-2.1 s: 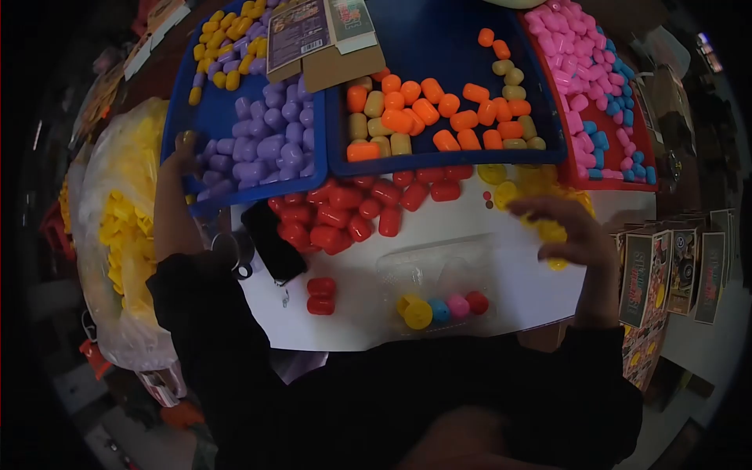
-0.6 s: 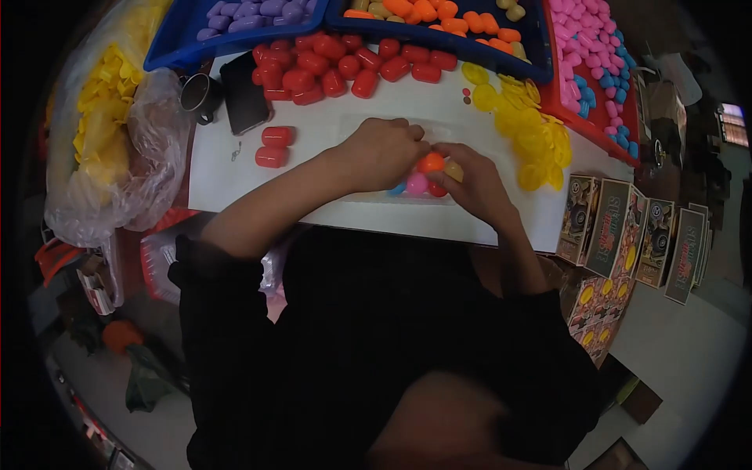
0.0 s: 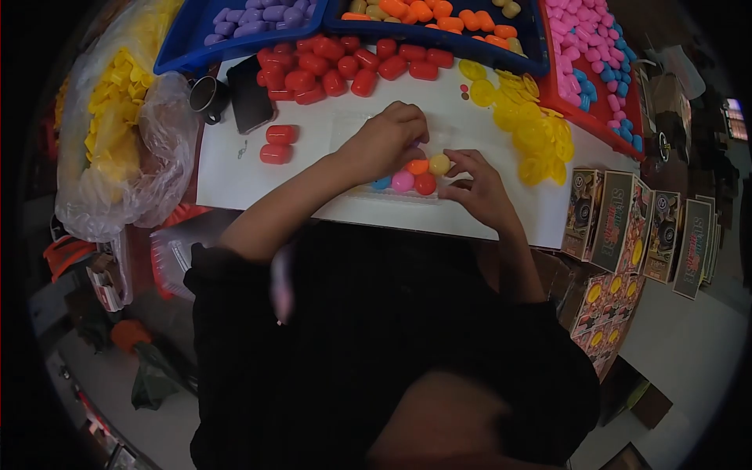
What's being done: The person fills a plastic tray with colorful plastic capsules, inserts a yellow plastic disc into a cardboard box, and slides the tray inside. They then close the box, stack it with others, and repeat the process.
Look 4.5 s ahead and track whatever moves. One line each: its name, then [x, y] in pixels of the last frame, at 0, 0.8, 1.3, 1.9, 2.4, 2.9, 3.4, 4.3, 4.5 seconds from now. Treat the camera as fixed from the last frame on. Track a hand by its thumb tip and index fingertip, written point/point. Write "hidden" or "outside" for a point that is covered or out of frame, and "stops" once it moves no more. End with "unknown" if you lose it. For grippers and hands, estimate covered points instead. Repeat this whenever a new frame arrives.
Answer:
clear plastic tray: [388, 156] [388, 156] [388, 156] [388, 156] [388, 156] [388, 156] [388, 156] [355, 154] [353, 156]
blue capsule: [382, 182] [382, 182] [382, 182] [382, 182] [382, 182] [382, 182] [382, 182] [335, 165] [331, 167]
pink capsule: [403, 181] [403, 181] [403, 181] [403, 181] [403, 181] [403, 181] [403, 181] [357, 166] [353, 168]
red capsule: [425, 183] [425, 183] [425, 183] [425, 183] [425, 183] [425, 183] [407, 178] [379, 169] [377, 173]
orange capsule: [417, 167] [417, 167] [417, 167] [417, 167] [417, 167] [417, 167] [417, 167] [370, 150] [370, 155]
tan capsule: [439, 164] [390, 158] [390, 158] [390, 158] [390, 158] [390, 158] [390, 157] [391, 157] [391, 163]
purple capsule: [416, 141] [364, 133] [364, 133] [364, 133] [364, 133] [364, 133] [364, 133] [364, 134] [360, 137]
printed cardboard box: hidden outside outside [554, 184] [545, 197] [529, 189] [567, 196] [468, 191] [467, 189]
left hand: [416, 154]/[422, 136] [368, 129]/[366, 111] [431, 0]/outside [501, 204]/[525, 153] [504, 228]/[525, 161] [491, 213]/[506, 194] [476, 167]/[508, 124] [322, 185]/[371, 107] [319, 184]/[365, 107]
right hand: [435, 193]/[443, 157] outside [531, 38]/[556, 25] [543, 197]/[615, 183] [531, 238]/[569, 211] [510, 268]/[573, 163] [595, 257]/[604, 222] [436, 198]/[422, 198] [436, 202]/[425, 198]

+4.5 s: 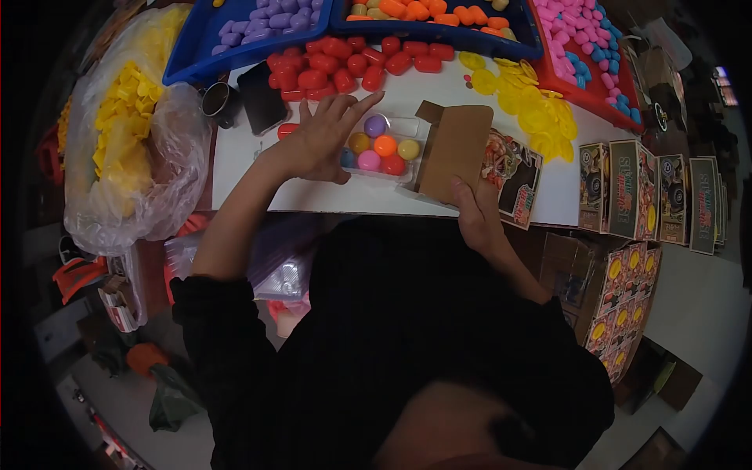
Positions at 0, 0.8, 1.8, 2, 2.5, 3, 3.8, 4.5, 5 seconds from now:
blue capsule: [349, 159] [366, 166] hidden hidden hidden hidden hidden hidden hidden
yellow capsule: [360, 142] [377, 148] hidden hidden hidden hidden hidden hidden hidden
printed cardboard box: [484, 164] [447, 152] [445, 158] [443, 159] [446, 141] stops
yellow plastic disc: hidden hidden [485, 79] [479, 79] [451, 130] [431, 150] [432, 158] [434, 154] [437, 160]
left hand: [339, 176]/[379, 96] [328, 159]/[323, 142] [326, 104]/[336, 85] [391, 205]/[411, 167] [413, 180]/[429, 135] [416, 169]/[423, 99] [411, 168]/[416, 138] [379, 122]/[347, 71] [370, 110]/[356, 84]
right hand: [456, 178]/[444, 178] [399, 174]/[397, 166] [488, 110]/[491, 90] [481, 80]/[483, 70] [459, 148]/[465, 126] [448, 169]/[442, 144] [447, 157]/[441, 142] [426, 196]/[426, 137] [428, 201]/[432, 140]

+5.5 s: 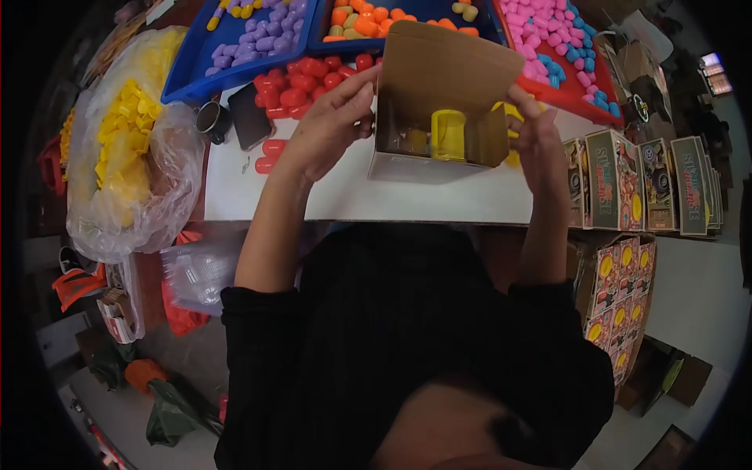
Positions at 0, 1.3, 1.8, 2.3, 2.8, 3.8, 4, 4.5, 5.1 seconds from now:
printed cardboard box: [441, 123] [417, 137] [453, 120] [636, 172] [638, 171] stops
clear plastic tray: hidden hidden hidden [198, 277] [136, 293] [404, 183] [398, 182] [383, 167] [381, 161]
red capsule: [274, 148] [274, 148] [274, 148] [274, 148] [274, 148] [274, 148] [274, 148] [274, 148] [260, 136]
red capsule: [266, 166] [266, 166] [266, 166] [266, 166] [266, 166] [266, 166] [266, 166] [266, 166] [268, 149]
left hand: [375, 84]/[385, 65] [401, 168]/[407, 152] [199, 263]/[177, 254] [207, 308]/[203, 307] [131, 321]/[140, 327] [151, 154]/[147, 146] [157, 138]/[154, 131] [148, 142]/[145, 135] [165, 141]/[170, 114]
right hand: [520, 105]/[504, 81] [449, 182]/[465, 127] [486, 184]/[539, 142] [618, 209]/[628, 200] [583, 154]/[612, 146] [407, 199]/[395, 189] [404, 199]/[390, 188] [345, 174]/[331, 147] [266, 146]/[255, 126]

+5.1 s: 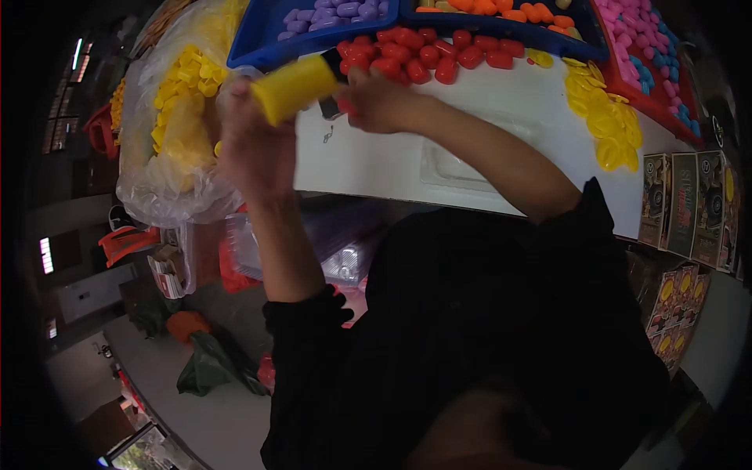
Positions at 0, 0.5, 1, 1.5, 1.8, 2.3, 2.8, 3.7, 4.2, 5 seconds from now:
yellow plastic cylinder: [294, 88] [447, 174] [450, 158] [450, 155] [447, 154] [445, 154] [445, 147] stops
red capsule: [347, 106] [494, 89] [486, 85] stops
red capsule: [356, 120] hidden hidden hidden hidden hidden [517, 150] [515, 156] stops
blue capsule: hidden hidden hidden hidden hidden [565, 44] [473, 154] stops
pink capsule: hidden hidden hidden hidden hidden [593, 56] [497, 153] stops
left hand: [242, 108]/[247, 77] [448, 173]/[451, 157] [439, 159]/[447, 146] [444, 150]/[447, 143] [442, 152]/[445, 142] [444, 147]/[447, 134] [445, 145]/[445, 128] outside outside [465, 69]/[469, 54]
right hand: [354, 117]/[342, 95] [480, 82]/[491, 64] [631, 38]/[641, 37] [656, 69]/[660, 65] [637, 69]/[636, 66] [568, 57]/[561, 31] [504, 168]/[477, 138] [564, 25]/[556, 14] [552, 2]/outside [532, 140]/[529, 114]

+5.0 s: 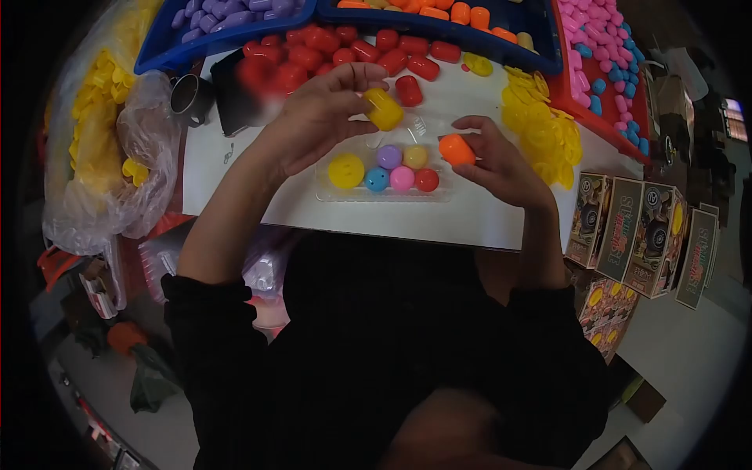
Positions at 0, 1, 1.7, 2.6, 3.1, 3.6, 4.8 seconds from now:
yellow capsule: [382, 108] [364, 132] stops
orange capsule: [456, 150] [401, 157] stops
stack of flat printed boxes: hidden hidden hidden [641, 98] [644, 89] [649, 81] [650, 57]
left hand: [377, 94]/[387, 69] [381, 82]/[379, 56] [352, 62]/[350, 52] unknown
right hand: [453, 173]/[455, 136] outside [666, 73]/[677, 100] [638, 145]/[634, 154] [644, 120]/[642, 127] [660, 113]/[656, 119] [671, 112]/[668, 107]

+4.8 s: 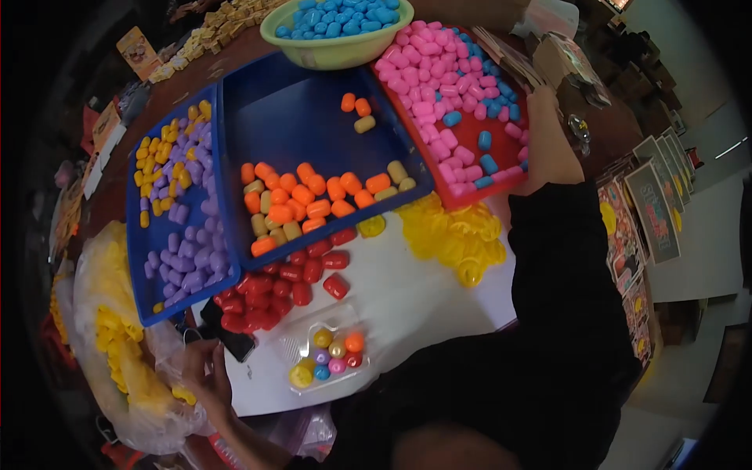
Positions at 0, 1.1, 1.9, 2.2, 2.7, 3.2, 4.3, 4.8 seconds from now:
stack of flat printed boxes: [508, 59] [228, 139] [150, 144] [144, 178] [98, 204] [236, 145] [202, 154] [202, 154]
printed cardboard box: hidden hidden hidden hidden hidden hidden [268, 166] [438, 301]
left hand: [217, 348]/[214, 347] [192, 184]/[196, 174] [133, 184]/[129, 156] [118, 225]/[119, 200] [78, 261]/[64, 234] [195, 178]/[186, 170] [249, 214]/[215, 167] [419, 336]/[399, 287]
right hand: [556, 92]/[552, 88] [262, 175]/[272, 160] [295, 170]/[297, 168] [289, 199]/[289, 195] [249, 195]/[252, 184] [235, 169]/[254, 128] [321, 185]/[336, 148] [460, 321]/[478, 276]

